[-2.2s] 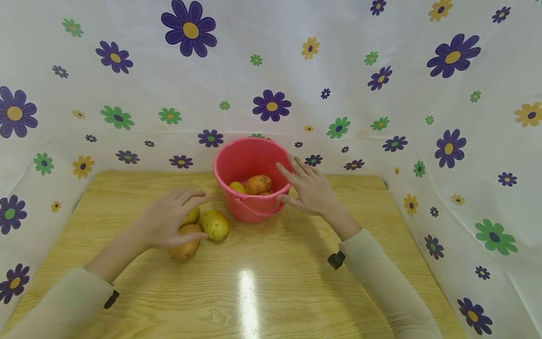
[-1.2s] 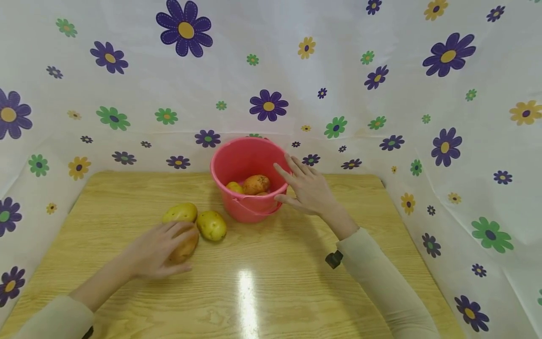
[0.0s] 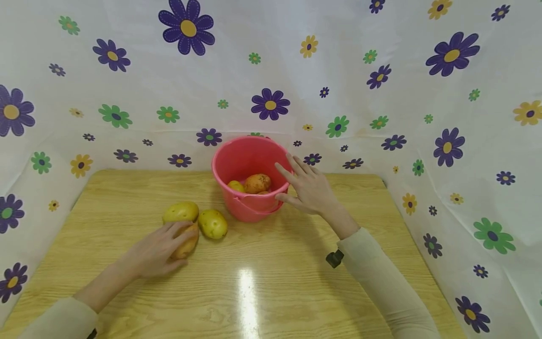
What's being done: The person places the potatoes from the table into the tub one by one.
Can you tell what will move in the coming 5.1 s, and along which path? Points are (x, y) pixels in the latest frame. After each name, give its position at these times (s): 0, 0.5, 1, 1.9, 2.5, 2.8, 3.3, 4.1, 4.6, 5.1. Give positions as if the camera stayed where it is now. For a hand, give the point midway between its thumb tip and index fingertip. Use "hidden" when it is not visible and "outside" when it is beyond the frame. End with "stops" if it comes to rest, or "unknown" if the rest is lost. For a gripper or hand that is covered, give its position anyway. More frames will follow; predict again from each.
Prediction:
orange-brown potato: (185, 242) (186, 245) (190, 240) (199, 219) (201, 195) (206, 187) (216, 174) (233, 163) (242, 164) (249, 165)
left hand: (197, 243) (198, 246) (203, 241) (210, 221) (214, 200) (217, 191) (228, 178) (246, 167) (253, 167) (259, 169)

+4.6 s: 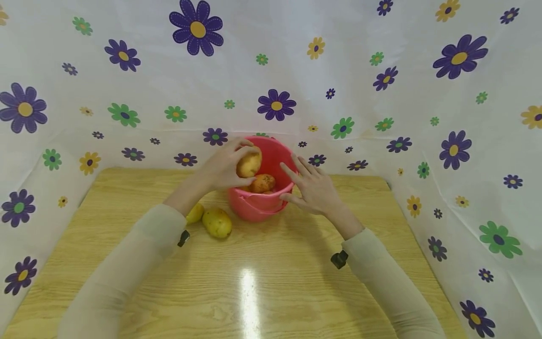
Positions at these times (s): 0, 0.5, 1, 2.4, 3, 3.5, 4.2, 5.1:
orange-brown potato: (248, 164) (255, 165) (258, 174) (259, 184) stops
left hand: (258, 166) (265, 169) (266, 178) (264, 171) (260, 171) (253, 171) (242, 175) (231, 191)

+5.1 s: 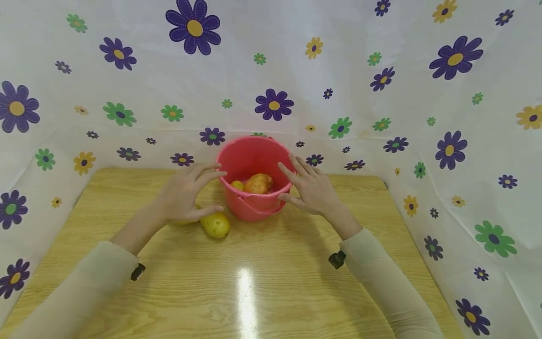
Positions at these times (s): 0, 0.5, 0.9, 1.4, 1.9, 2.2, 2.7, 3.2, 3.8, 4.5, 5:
left hand: (229, 191) (221, 205) (221, 218) (221, 227) (224, 230) (225, 228) (226, 228) (228, 229) (229, 233) (230, 232) (228, 228)

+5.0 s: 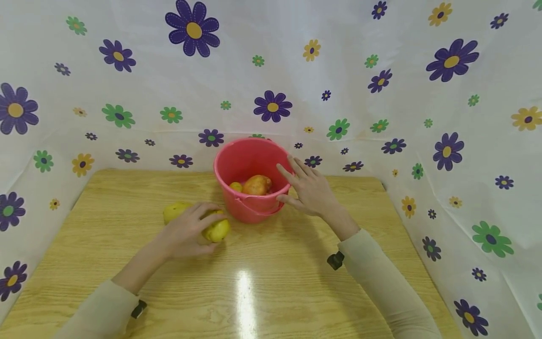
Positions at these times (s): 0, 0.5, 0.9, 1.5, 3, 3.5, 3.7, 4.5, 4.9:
yellow potato with dark spots: (216, 227) (217, 222) (217, 216) (223, 199) (237, 169) (242, 167) (243, 166) (245, 168) (247, 169)
left hand: (227, 230) (226, 226) (227, 219) (234, 202) (247, 174) (250, 170) stops

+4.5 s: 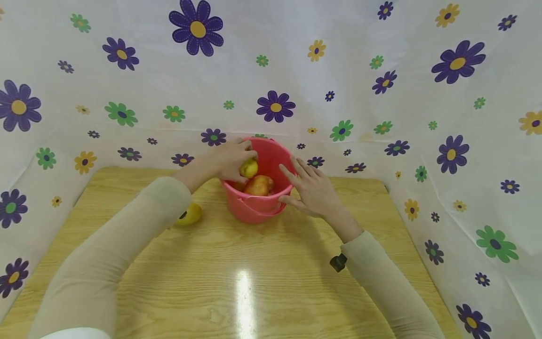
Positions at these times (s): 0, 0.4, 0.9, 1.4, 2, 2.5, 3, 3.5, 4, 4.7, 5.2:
left hand: (255, 170) (254, 169) (255, 168) (255, 171) (242, 180) (231, 186) (216, 189) (199, 197) (197, 203) (198, 209) (198, 211)

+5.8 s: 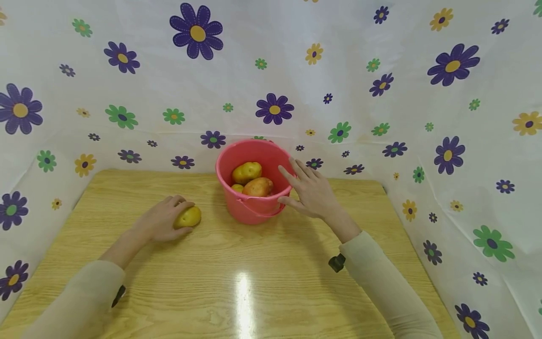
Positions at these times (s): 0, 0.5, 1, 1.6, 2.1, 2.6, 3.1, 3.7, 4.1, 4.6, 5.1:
smooth oval yellow potato: (186, 217) (189, 214) (184, 201) (190, 188) (195, 176) (213, 168) (233, 167) (252, 170) (257, 174) (262, 174) (267, 177)
left hand: (197, 215) (199, 212) (194, 199) (200, 188) (205, 176) (224, 169) (244, 168) (261, 170) (265, 175) (269, 175) (274, 176)

